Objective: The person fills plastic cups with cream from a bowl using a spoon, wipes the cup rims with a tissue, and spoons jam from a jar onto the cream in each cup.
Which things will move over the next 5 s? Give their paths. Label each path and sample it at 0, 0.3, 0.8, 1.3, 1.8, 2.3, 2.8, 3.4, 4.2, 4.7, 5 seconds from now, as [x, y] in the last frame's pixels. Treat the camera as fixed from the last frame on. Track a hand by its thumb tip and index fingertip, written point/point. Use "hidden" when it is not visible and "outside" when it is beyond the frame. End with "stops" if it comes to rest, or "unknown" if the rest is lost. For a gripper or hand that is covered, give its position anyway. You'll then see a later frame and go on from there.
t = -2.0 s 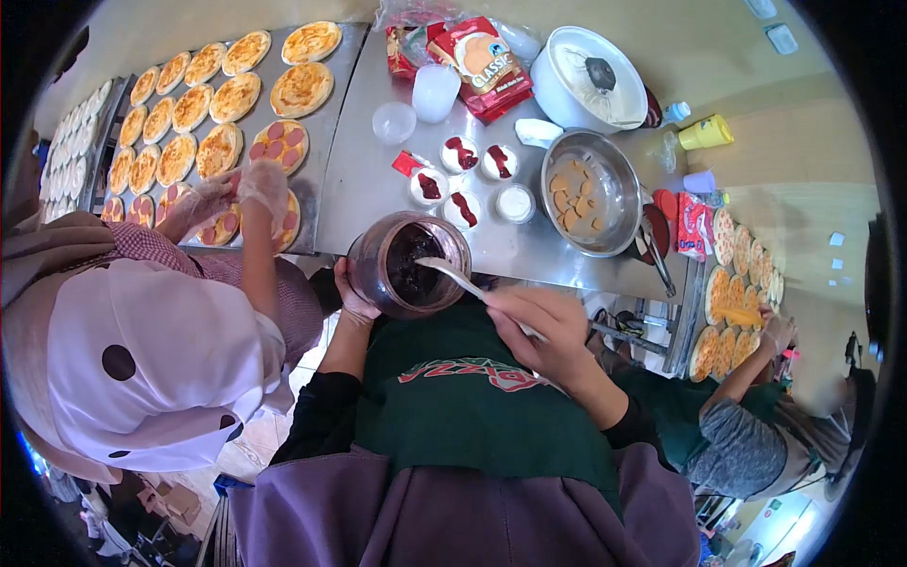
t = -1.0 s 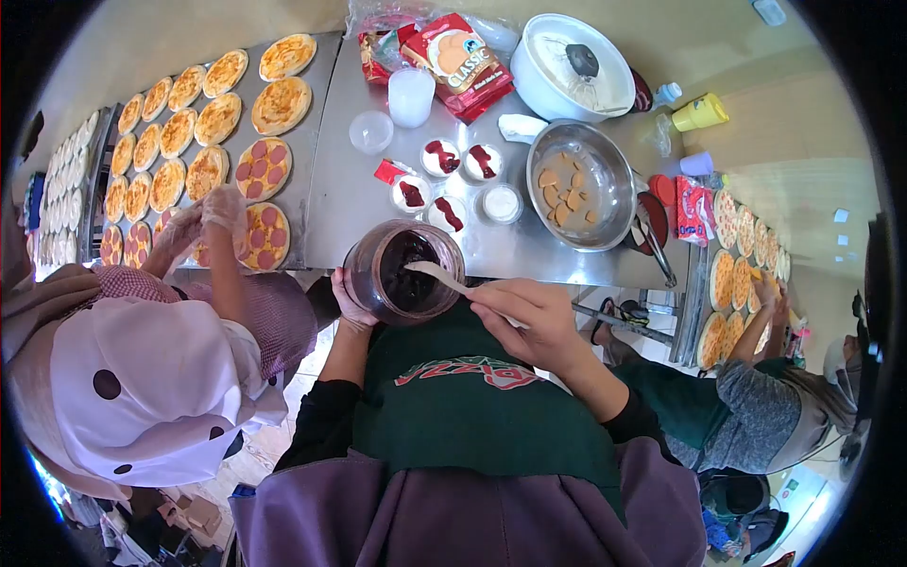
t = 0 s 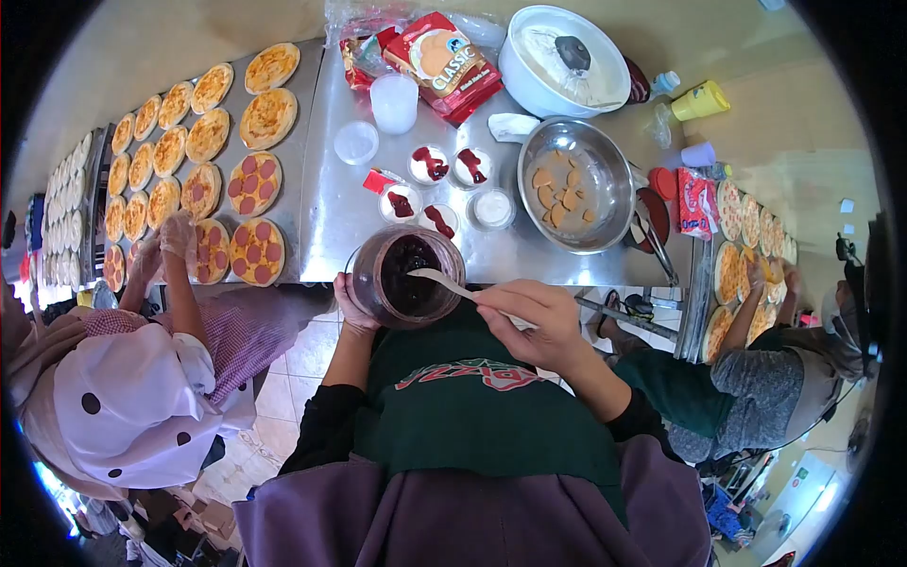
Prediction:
clear jar of dark jam: [405, 275] [409, 276] [417, 293] [412, 306] [412, 267] [494, 243] [592, 233] [595, 237] [632, 197] [686, 220] [690, 206]
white plastic spoon: [456, 288] [483, 279] [505, 300] [658, 430] [786, 397] [814, 288] [657, 156] [647, 157] hidden hidden hidden
red jar lid: [662, 181] [662, 181] [662, 181] [662, 181] [662, 181] [662, 181] [662, 181] [692, 183] [755, 191] [760, 222] [760, 206]
left hand: [334, 271]/[367, 252] [336, 272]/[372, 254] [352, 277]/[397, 264] [416, 276]/[471, 290] [497, 248]/[531, 249] [558, 225]/[578, 215] [594, 192]/[602, 173] [606, 199]/[613, 174] [625, 166]/[640, 170] [674, 183]/[685, 207] [676, 178]/[686, 188]
right hand: [485, 311]/[481, 300] [511, 283]/[503, 274] [546, 296]/[534, 293] [727, 381]/[700, 379] [787, 399]/[787, 382] [813, 273]/[811, 264] [669, 174]/[666, 170] [668, 178]/[664, 168] [765, 217]/[774, 173] [761, 251]/[770, 213] [763, 214]/[772, 186]

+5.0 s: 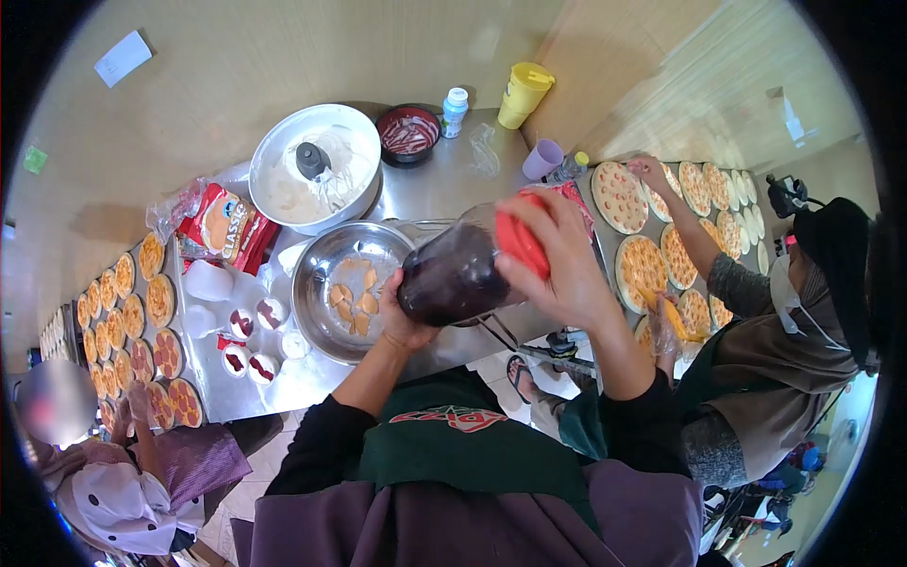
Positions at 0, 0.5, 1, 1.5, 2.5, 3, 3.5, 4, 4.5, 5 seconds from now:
clear jar of dark jam: [465, 269] [497, 257] [507, 222] [475, 167] [473, 159] stops
red jar lid: [523, 238] [546, 239] [546, 182] [487, 134] stops
left hand: [396, 265]/[440, 256] [425, 243]/[464, 235] [428, 214]/[472, 207] [412, 178]/[422, 184] [280, 405]/[260, 400] [164, 340]/[149, 335] [168, 239]/[162, 225] [229, 241]/[239, 198] [219, 235]/[227, 195] [166, 242]/[163, 246]
right hand: [502, 263]/[509, 203] [525, 257]/[518, 190] [520, 187]/[527, 140] [469, 148]/[482, 107] [366, 218]/[357, 186] [366, 242]/[366, 209] [369, 211]/[375, 184] [376, 179]/[386, 173] [370, 163]/[382, 153] [235, 200]/[230, 184]

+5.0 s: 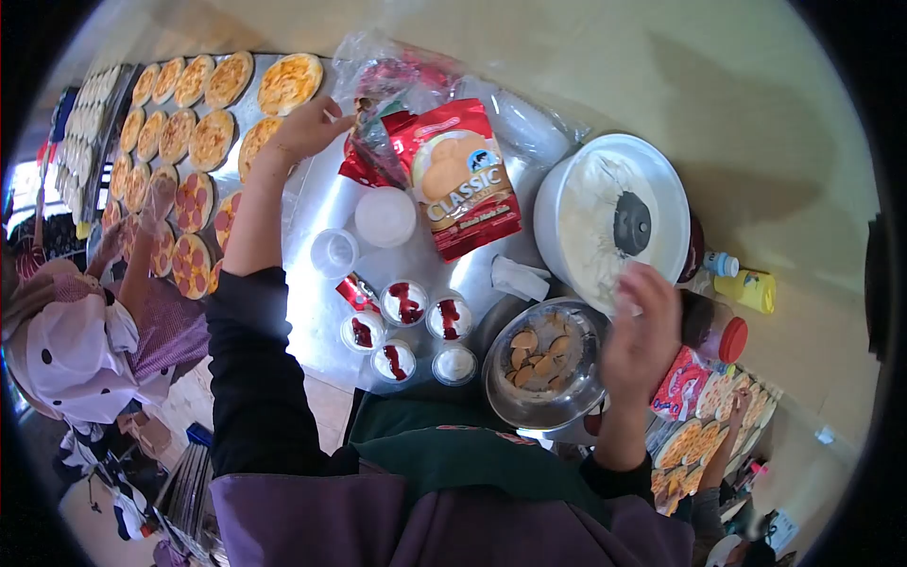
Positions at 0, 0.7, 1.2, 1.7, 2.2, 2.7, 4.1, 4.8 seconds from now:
opened red and clear wrapper: [368, 149] [376, 136] [370, 130] [365, 138] stops
steel bowl with biscuit pieces: [546, 363] [546, 363] [546, 363] [546, 363] [546, 363] [546, 363] [554, 365] [575, 418]
dark red bowl holding tongs: [611, 408] [611, 408] [611, 408] [611, 408] [611, 408] [611, 408] [613, 400] [654, 406]
metal tongs: [607, 430] [607, 430] [607, 430] [607, 430] [607, 430] [607, 430] [603, 410] [643, 409]
left hand: [356, 118]/[340, 111] [353, 127]/[348, 121] [346, 120]/[347, 121] [313, 138]/[300, 123] [361, 413]/[358, 408] [372, 447]/[383, 444] [514, 422]/[521, 408] [527, 457]/[531, 446]
right hand: [619, 298]/[633, 271] [445, 231]/[468, 192] [446, 225]/[466, 193] [453, 249]/[473, 218] [411, 450]/[410, 440] [405, 480]/[402, 466] [598, 431]/[600, 421] [641, 432]/[640, 426]

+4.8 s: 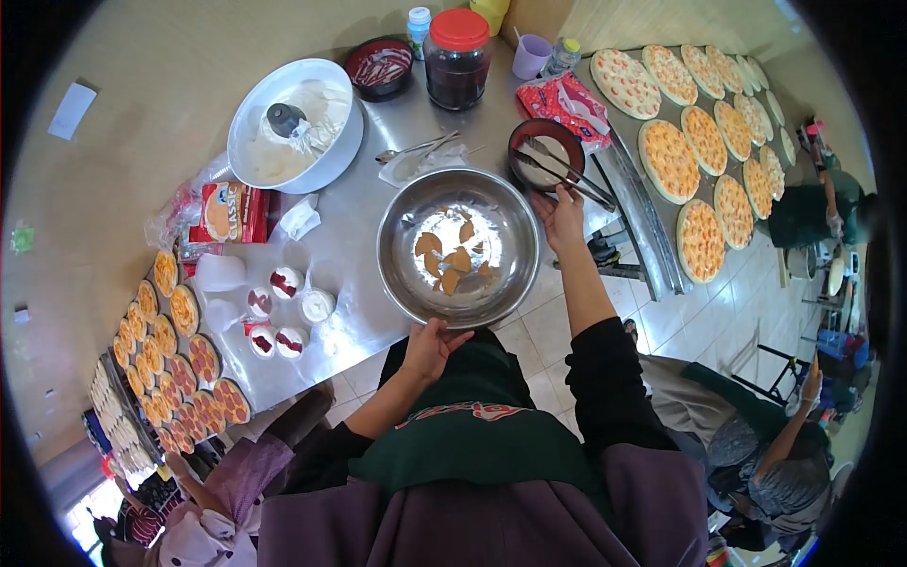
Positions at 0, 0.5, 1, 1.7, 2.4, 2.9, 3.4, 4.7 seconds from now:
steel bowl with biscuit pieces: [458, 247] [466, 255] [425, 95] [452, 3] [442, 18] stops
thin wooden skewer: hidden hidden hidden hidden [466, 152] [466, 152] [466, 152] [382, 295]
left hand: [442, 321]/[443, 309] [421, 323]/[424, 303] [320, 277]/[331, 246] [353, 314]/[355, 294] [401, 359]/[407, 336] [424, 406]/[419, 386] [464, 262]/[460, 251] [357, 325]/[347, 318]
right hand: [558, 185]/[562, 184] [545, 247]/[543, 224] [539, 113]/[549, 92] [532, 21]/[546, 21] [563, 96]/[581, 92] [458, 429]/[474, 414] [505, 374]/[509, 367] [445, 166]/[446, 155]

